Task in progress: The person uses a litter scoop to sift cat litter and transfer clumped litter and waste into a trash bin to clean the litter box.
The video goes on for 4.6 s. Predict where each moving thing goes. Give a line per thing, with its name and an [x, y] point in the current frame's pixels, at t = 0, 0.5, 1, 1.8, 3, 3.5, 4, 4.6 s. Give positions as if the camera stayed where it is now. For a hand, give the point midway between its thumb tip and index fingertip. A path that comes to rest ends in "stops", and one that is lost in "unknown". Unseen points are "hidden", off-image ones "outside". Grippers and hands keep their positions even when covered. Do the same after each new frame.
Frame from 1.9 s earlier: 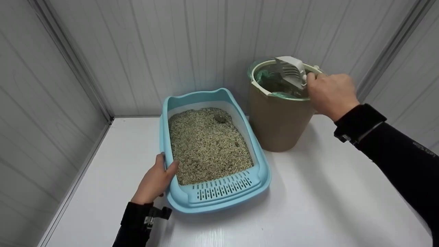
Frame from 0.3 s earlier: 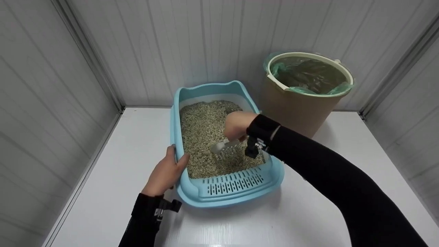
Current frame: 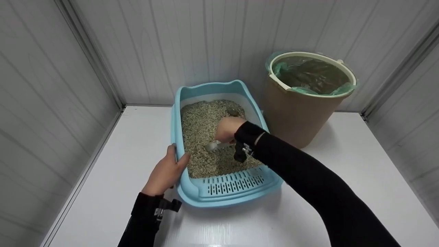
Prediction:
white slotted litter scoop: [221, 148] [209, 129] [207, 124] [206, 116] [205, 112] [203, 114] [206, 112] [209, 107]
right hand: [222, 138] [213, 141] [208, 141] [207, 135] [209, 128] [210, 127] [211, 127] [214, 124]

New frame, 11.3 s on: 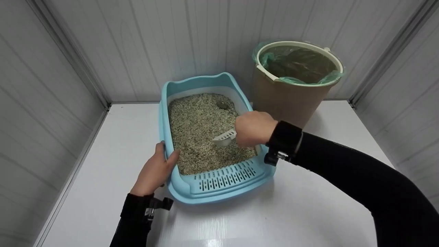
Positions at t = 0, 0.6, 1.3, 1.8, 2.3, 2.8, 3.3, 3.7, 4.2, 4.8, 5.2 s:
white slotted litter scoop: hidden [225, 140] [211, 119] [210, 115] [209, 113] [212, 109] [208, 104] [207, 103] [206, 102] [210, 101] [209, 100]

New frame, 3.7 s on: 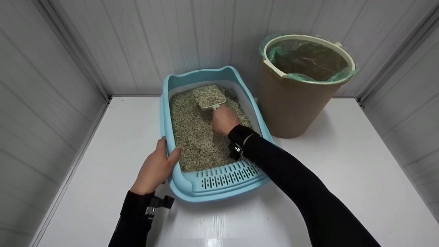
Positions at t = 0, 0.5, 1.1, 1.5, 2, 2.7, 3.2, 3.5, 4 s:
white slotted litter scoop: [210, 98] [208, 97] [213, 96] [212, 96] [216, 95] [216, 95] [219, 95] [214, 97] [216, 92]
right hand: [213, 114] [215, 114] [219, 114] [219, 112] [222, 110] [225, 109] [226, 110] [226, 110] [229, 107]

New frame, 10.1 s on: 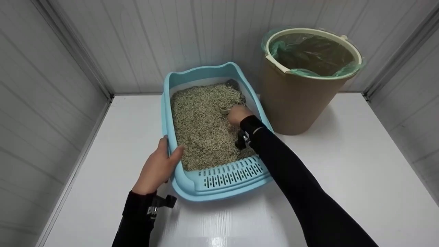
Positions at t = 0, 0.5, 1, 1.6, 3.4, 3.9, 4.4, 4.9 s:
white slotted litter scoop: [231, 105] [231, 104] [229, 99] [227, 95] [218, 96] [212, 94] [218, 94] [221, 94]
dark gray litter clump: [233, 84] [232, 83] [231, 82] [230, 80] [220, 79] [211, 76] [218, 75] [221, 78]
right hand: [232, 117] [232, 114] [231, 113] [229, 111] [223, 112] [222, 108] [230, 108] [233, 110]

